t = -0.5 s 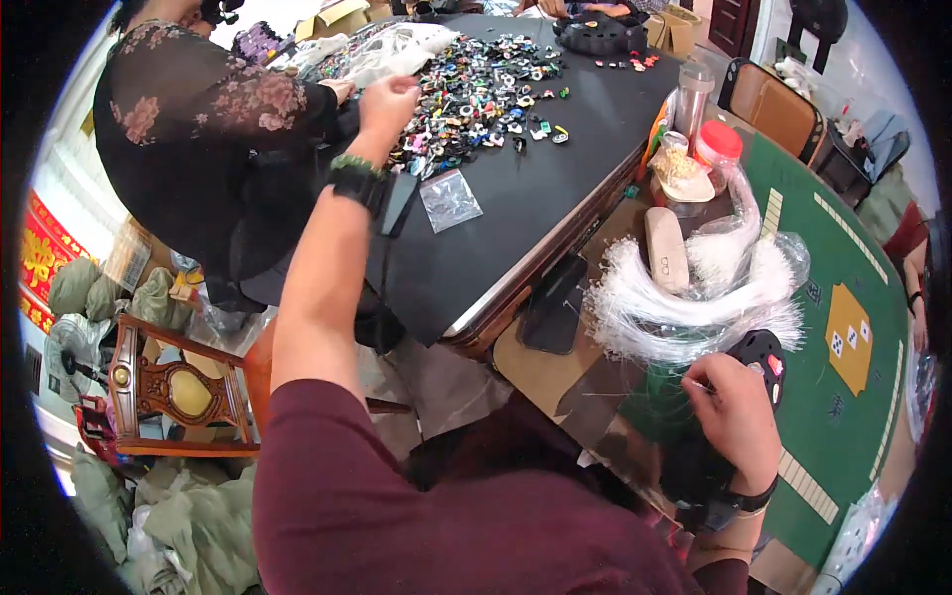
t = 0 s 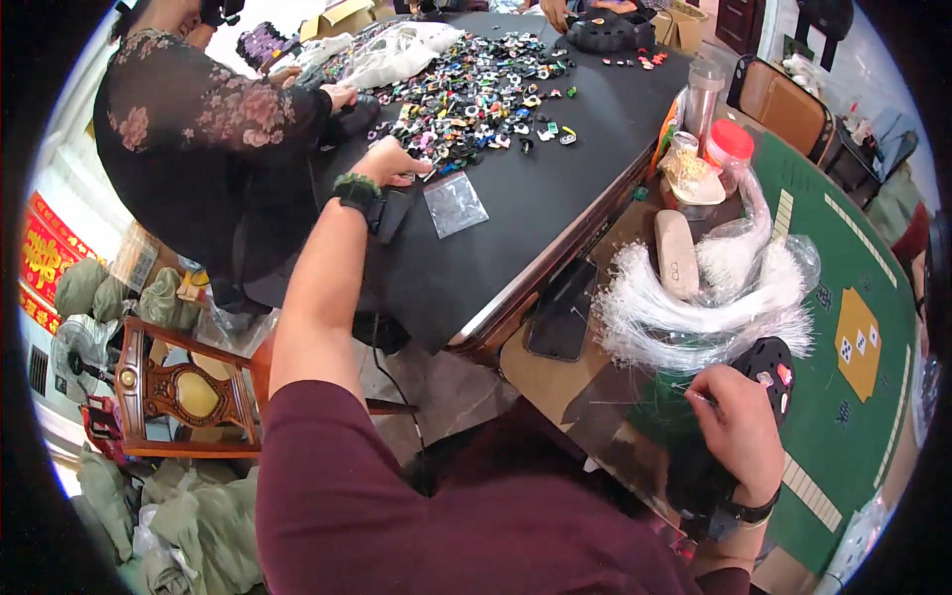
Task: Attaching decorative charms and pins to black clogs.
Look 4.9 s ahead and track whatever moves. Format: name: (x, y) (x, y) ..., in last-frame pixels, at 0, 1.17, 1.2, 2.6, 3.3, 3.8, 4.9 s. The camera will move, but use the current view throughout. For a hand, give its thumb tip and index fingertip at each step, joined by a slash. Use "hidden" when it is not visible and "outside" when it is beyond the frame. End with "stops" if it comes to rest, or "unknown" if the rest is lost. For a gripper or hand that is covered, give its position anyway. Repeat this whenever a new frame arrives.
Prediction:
plain black clog: hidden hidden hidden (287, 53) (287, 53) (429, 25) (440, 61)
left hand: (432, 172)/(403, 151) (430, 163)/(426, 160) (433, 163)/(428, 161) (460, 168)/(455, 162) (467, 121)/(461, 120) (426, 80)/(397, 51) (431, 80)/(402, 71)

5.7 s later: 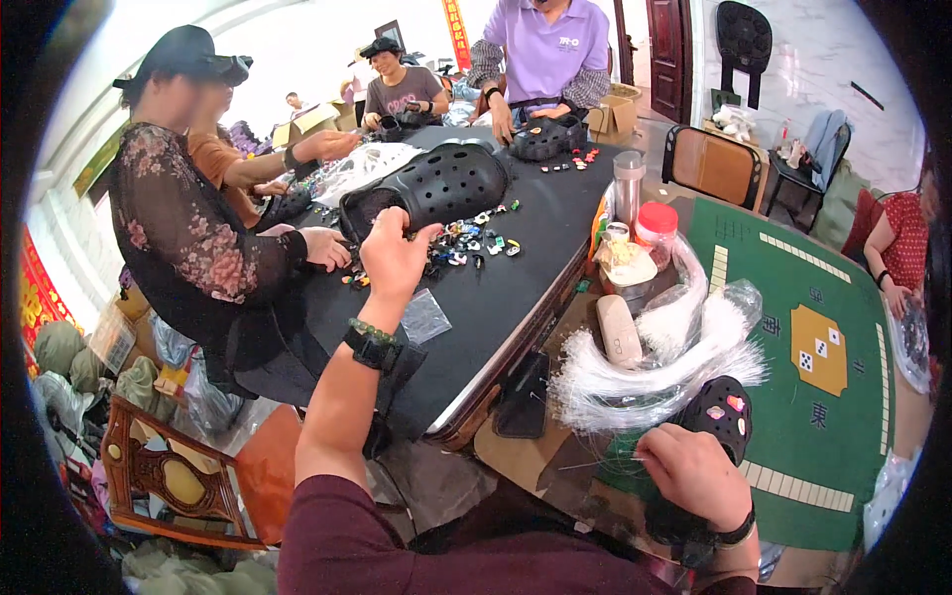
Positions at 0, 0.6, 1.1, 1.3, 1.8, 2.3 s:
plain black clog: (427, 190) (438, 193) (396, 190) (408, 201) (422, 200) (403, 209)
thin white plastic tag pin: (637, 457) (639, 455) (637, 461) (642, 459) (607, 461) (628, 459)
left hand: (437, 225)/(401, 233) (437, 231)/(406, 238) (404, 198)/(379, 190) (406, 204)/(377, 180) (403, 201)/(391, 173) (600, 382)/(616, 355)

